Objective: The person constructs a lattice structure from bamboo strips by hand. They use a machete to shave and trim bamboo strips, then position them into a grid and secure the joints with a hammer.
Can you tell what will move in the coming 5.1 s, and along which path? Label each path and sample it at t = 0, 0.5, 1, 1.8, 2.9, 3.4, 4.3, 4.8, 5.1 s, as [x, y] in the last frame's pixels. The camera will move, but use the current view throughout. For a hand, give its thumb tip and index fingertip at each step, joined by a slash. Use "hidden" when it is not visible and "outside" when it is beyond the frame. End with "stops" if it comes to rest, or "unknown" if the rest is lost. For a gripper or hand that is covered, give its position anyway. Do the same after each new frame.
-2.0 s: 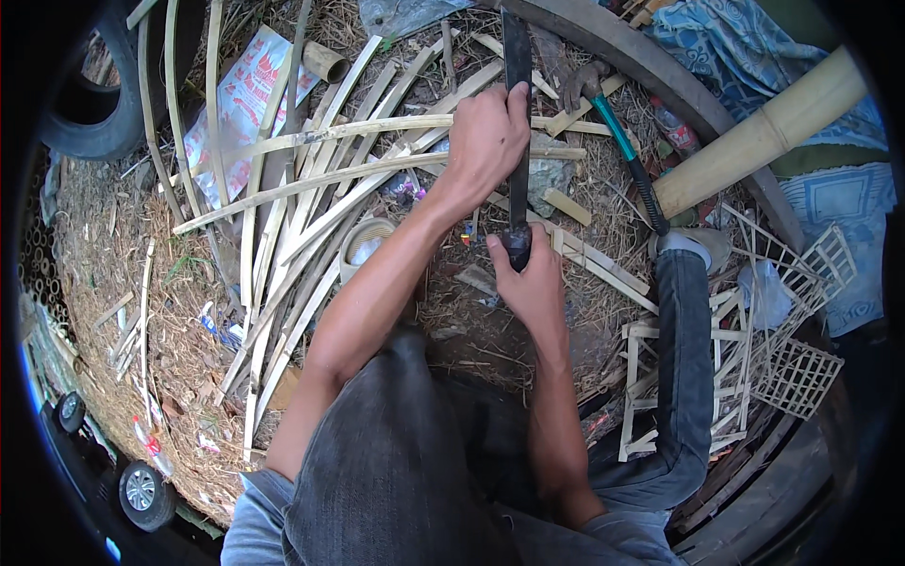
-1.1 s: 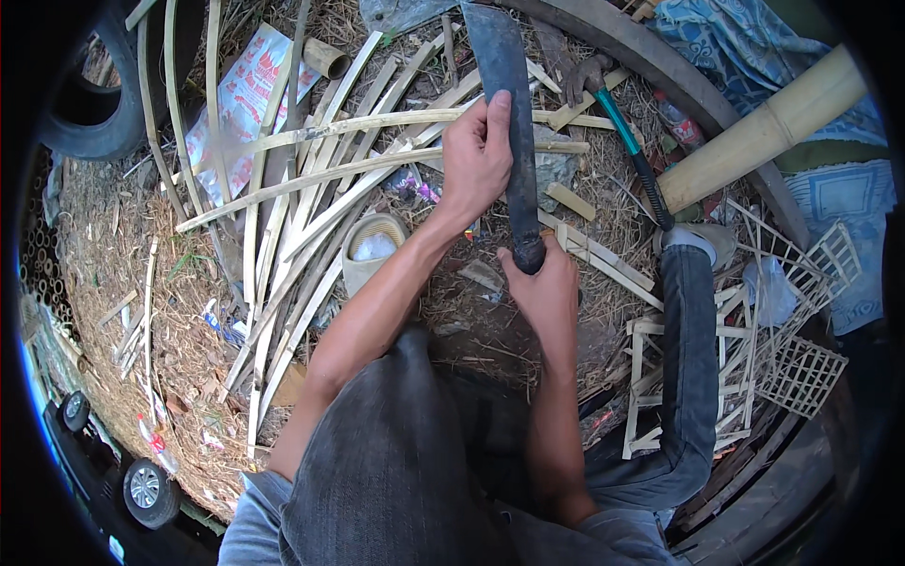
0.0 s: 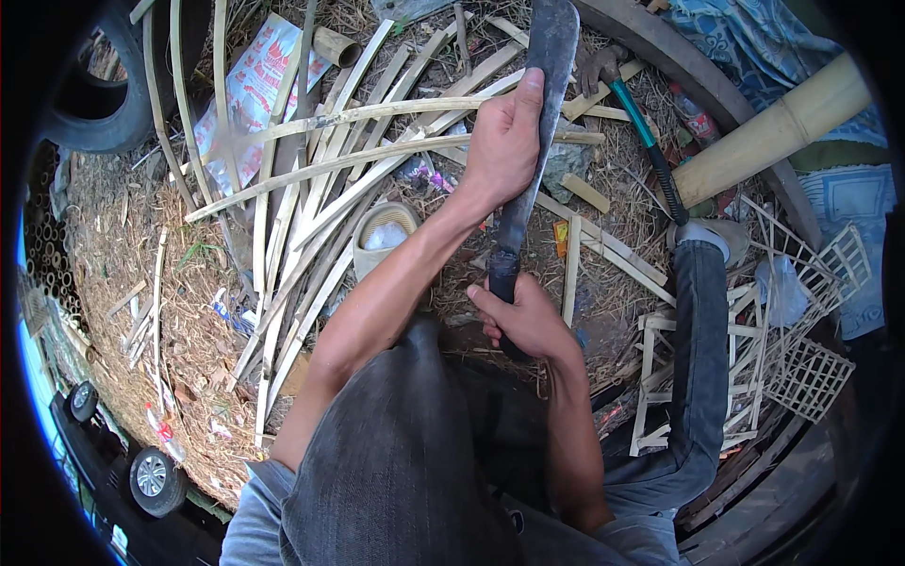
machete with curved black handle: [527, 184] [507, 183] [507, 192] [553, 196] [591, 192] [553, 237] [526, 192] [564, 140] [475, 88]
claw hammer with teal and black handle: [645, 134] [645, 134] [645, 134] [645, 134] [645, 134] [645, 134] [645, 134] [653, 127] [799, 303]
left hand: [531, 75]/[541, 135] [489, 57]/[505, 119] [473, 52]/[501, 112] [553, 76]/[563, 129] [646, 125]/[621, 116] [591, 184]/[536, 202] [520, 122]/[493, 161] [527, 60]/[500, 120] [427, 46]/[418, 91]
right hand: [469, 291]/[489, 304] [467, 284]/[483, 291] [469, 302]/[476, 310] [501, 274]/[510, 279] [591, 273]/[600, 284] [587, 312]/[595, 316] [732, 248]/[677, 208] [638, 168]/[646, 177] [810, 307]/[762, 323]

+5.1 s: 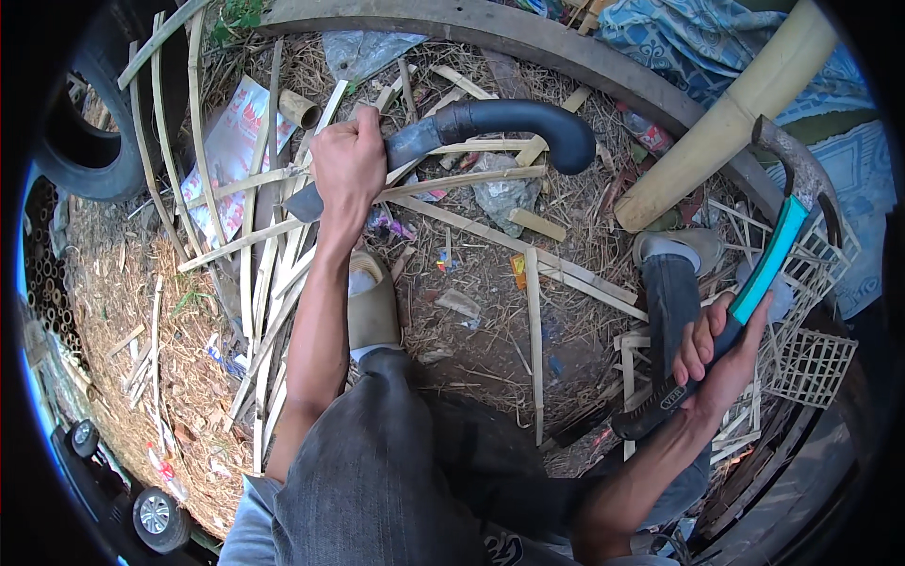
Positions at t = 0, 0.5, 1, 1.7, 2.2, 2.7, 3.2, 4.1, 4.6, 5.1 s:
machete with curved black handle: [417, 139] [399, 127] [436, 127] [405, 202] [394, 191] [441, 194] [454, 168] [446, 200] [487, 283] [524, 202]
claw hammer with teal and black handle: [749, 297] [730, 326] [673, 302] [662, 355] [583, 342] [650, 376] [582, 349] [524, 113] [535, 115] [535, 115]
long thin bamboo strip: [379, 195] [379, 195] [379, 195] [379, 195] [379, 195] [379, 195] [379, 195] [379, 195] [379, 195] [350, 221]
left hand: [369, 106]/[368, 147] [351, 105]/[355, 148] [388, 91]/[386, 134] [356, 161]/[355, 212] [349, 166]/[350, 211] [403, 144]/[395, 189] [419, 121]/[409, 166] [460, 155]/[441, 183] [517, 233]/[480, 253] [479, 204]/[444, 182]
right hand: [775, 298]/[721, 325] [757, 337]/[695, 346] [701, 293]/[638, 337] [666, 373]/[608, 395] [607, 362]/[549, 410] [651, 381]/[591, 407] [603, 353]/[549, 391] [522, 126]/[549, 121] [490, 354]/[516, 357] [509, 251]/[517, 278]

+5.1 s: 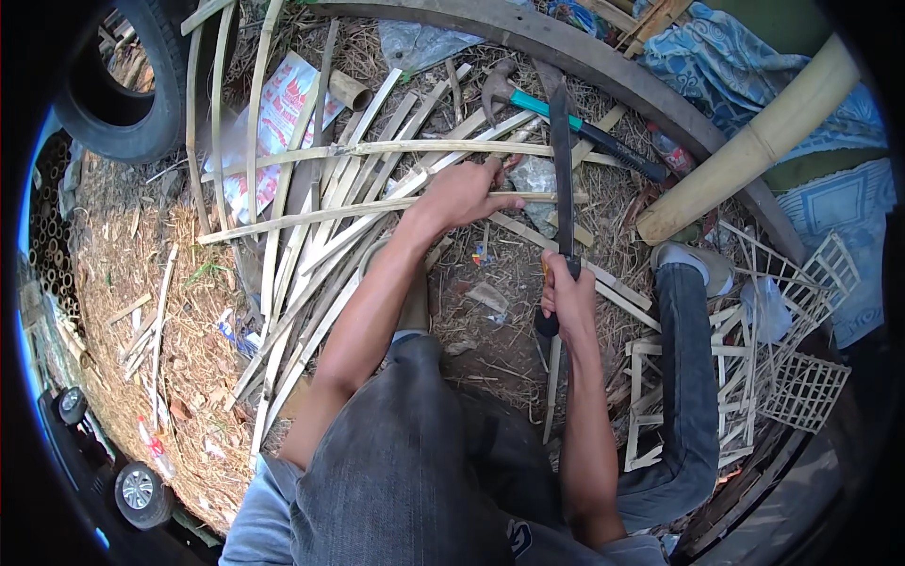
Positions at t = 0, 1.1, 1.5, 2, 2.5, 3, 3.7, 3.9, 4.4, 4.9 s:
machete with curved black handle: [564, 205] [598, 201] [580, 207] [568, 221] [556, 214] [551, 196] [555, 202] [564, 204] [571, 197] [620, 181]
long thin bamboo strip: [393, 205] [404, 213] [404, 207] [408, 218] [403, 227] [396, 237] [413, 214] [413, 216] [412, 215] [403, 215]
left hand: [522, 203]/[488, 179] [545, 197]/[518, 193] [526, 184]/[521, 156] [518, 195]/[492, 190] [519, 201]/[494, 198] [520, 196]/[498, 199] [524, 195]/[502, 184] [531, 195]/[505, 183] [537, 193]/[508, 189] [534, 195]/[502, 196]
right hand: [548, 249]/[551, 276] [609, 235]/[571, 273] [594, 232]/[556, 270] [575, 247]/[551, 291] [566, 233]/[549, 277] [556, 234]/[565, 258] [558, 234]/[553, 249] [568, 236]/[553, 274] [579, 226]/[571, 268] [630, 217]/[593, 259]

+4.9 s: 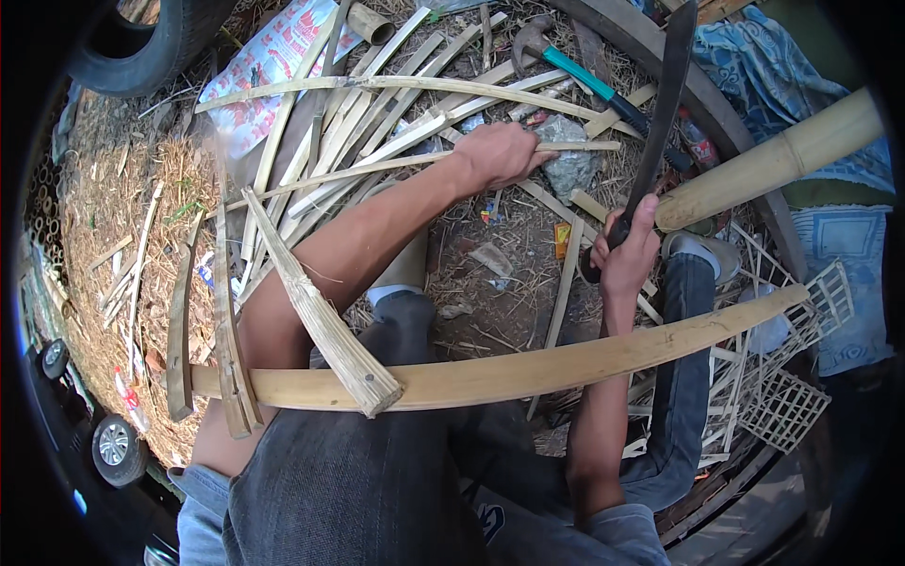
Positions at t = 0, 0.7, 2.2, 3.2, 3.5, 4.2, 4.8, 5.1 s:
machete with curved black handle: [651, 158] [622, 171] [690, 150] [651, 147] [608, 168] [616, 161] [598, 174] [595, 190]
left hand: [553, 158]/[517, 156] [548, 157]/[503, 162] [555, 155]/[511, 163] [549, 156]/[504, 163] [555, 151]/[506, 164] [558, 145]/[516, 152] [566, 160]/[505, 177] [550, 174]/[514, 176]
right hand: [657, 198]/[610, 236] [628, 201]/[591, 244] [693, 191]/[641, 218] [665, 180]/[623, 230] [622, 189]/[596, 231] [631, 175]/[604, 227] [608, 187]/[586, 232] [604, 217]/[573, 250]

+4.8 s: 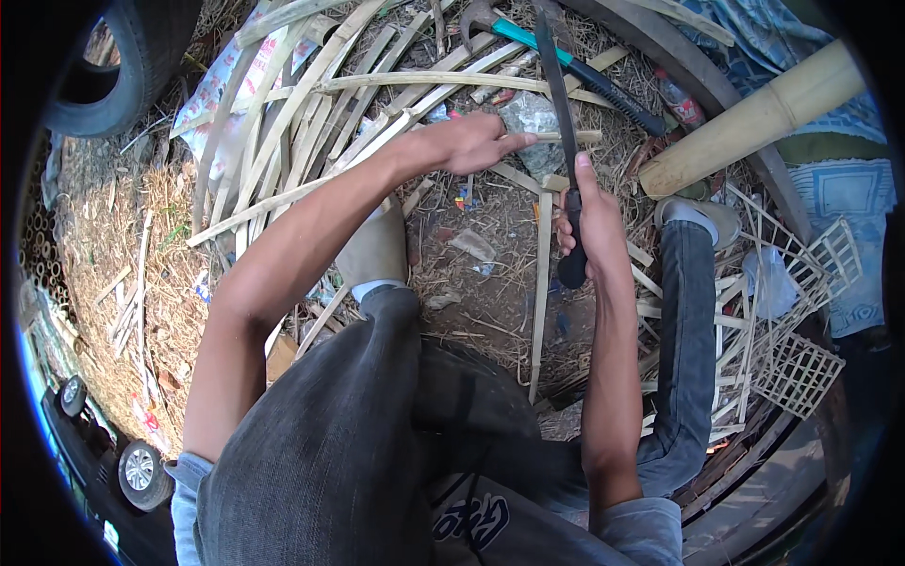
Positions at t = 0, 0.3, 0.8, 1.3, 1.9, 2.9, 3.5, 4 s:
machete with curved black handle: [568, 144] [569, 161] [546, 143] [560, 139] [546, 162] [537, 158] [524, 148] [543, 135]
long thin bamboo strip: [375, 163] [379, 171] [366, 155] [363, 140] [363, 140] [388, 133] [393, 132] [394, 115]
partial bamboo lattice (crossbar with three slats): [294, 57] [294, 57] [294, 57] [278, 12] [105, 49] [129, 86] stops
left hand: [533, 133]/[474, 158] [519, 150]/[484, 156] [513, 127]/[476, 135] outside unknown
right hand: [581, 156]/[564, 207] [581, 189]/[552, 226] [558, 174]/[533, 218] [570, 180]/[543, 227] [552, 196]/[534, 241] [541, 190]/[517, 229] [521, 185]/[491, 226] [543, 162]/[509, 211]

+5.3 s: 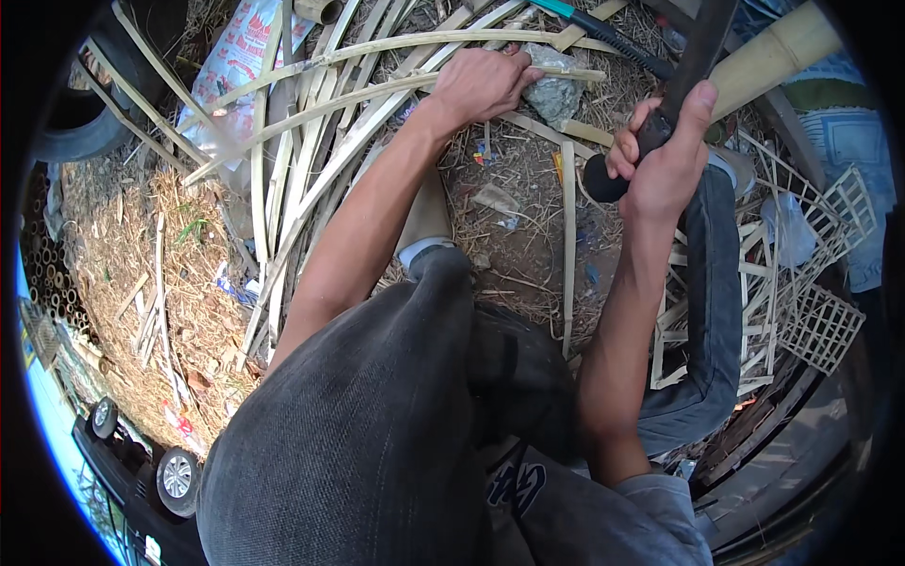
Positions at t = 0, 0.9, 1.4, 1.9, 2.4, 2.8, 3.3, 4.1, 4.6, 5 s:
machete with curved black handle: [696, 68] [670, 58] [672, 79] [681, 85] [659, 55] [576, 111] [586, 113] [568, 89] [580, 81] [577, 86]
left hand: [542, 74]/[517, 70] [533, 79]/[515, 75] [539, 81]/[519, 73] [535, 81]/[514, 76] [530, 85]/[509, 84] [533, 89]/[512, 85] [547, 82]/[521, 79] [561, 20]/[549, 53] [567, 19]/[564, 51] [561, 27]/[564, 63]
right hand: [710, 92]/[636, 125] [696, 72]/[631, 117] [689, 109]/[619, 145] [697, 115]/[623, 156] [655, 119]/[602, 169] [591, 142]/[560, 190] [620, 145]/[573, 187] [551, 180]/[571, 188] [571, 186]/[592, 183] [575, 181]/[595, 183]

